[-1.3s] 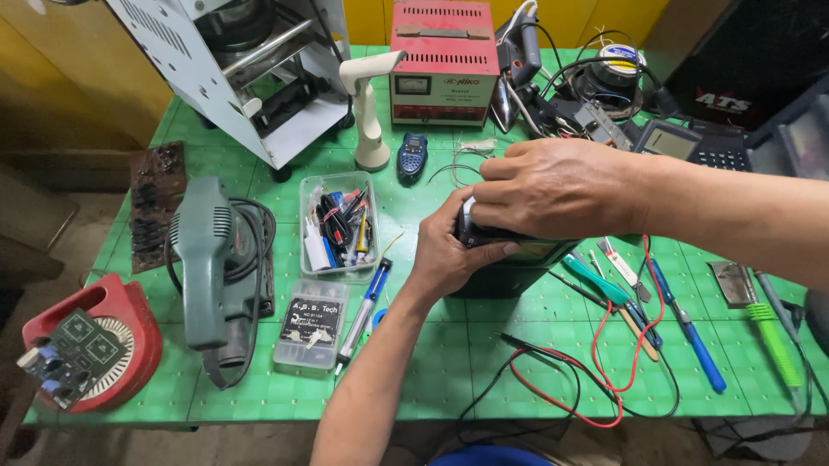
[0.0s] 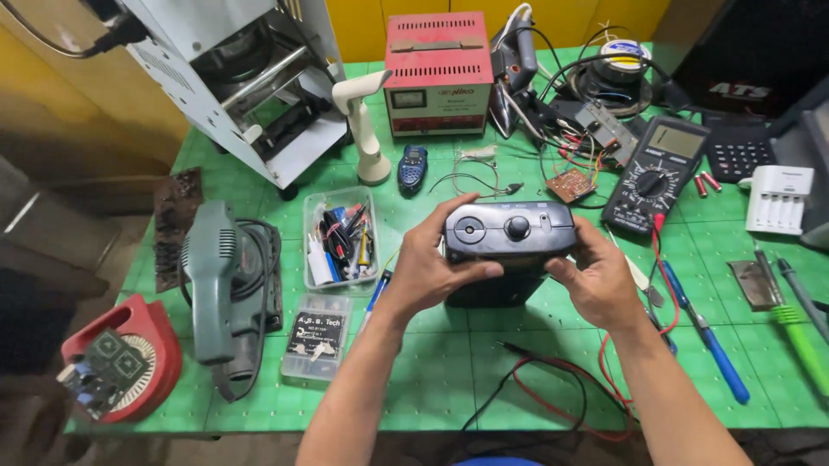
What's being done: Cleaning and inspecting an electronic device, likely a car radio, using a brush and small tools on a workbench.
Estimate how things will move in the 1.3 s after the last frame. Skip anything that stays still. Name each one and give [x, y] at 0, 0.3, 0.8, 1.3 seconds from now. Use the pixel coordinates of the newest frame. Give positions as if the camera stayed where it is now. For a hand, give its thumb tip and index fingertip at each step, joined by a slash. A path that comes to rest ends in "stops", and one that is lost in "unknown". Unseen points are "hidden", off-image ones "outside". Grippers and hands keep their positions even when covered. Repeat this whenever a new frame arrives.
left hand: [500, 273]/[474, 195] [480, 257]/[470, 181] [448, 211]/[477, 195] [507, 280]/[472, 219]
right hand: [546, 262]/[548, 220] [545, 261]/[551, 215] [544, 264]/[549, 218] [549, 279]/[556, 227]

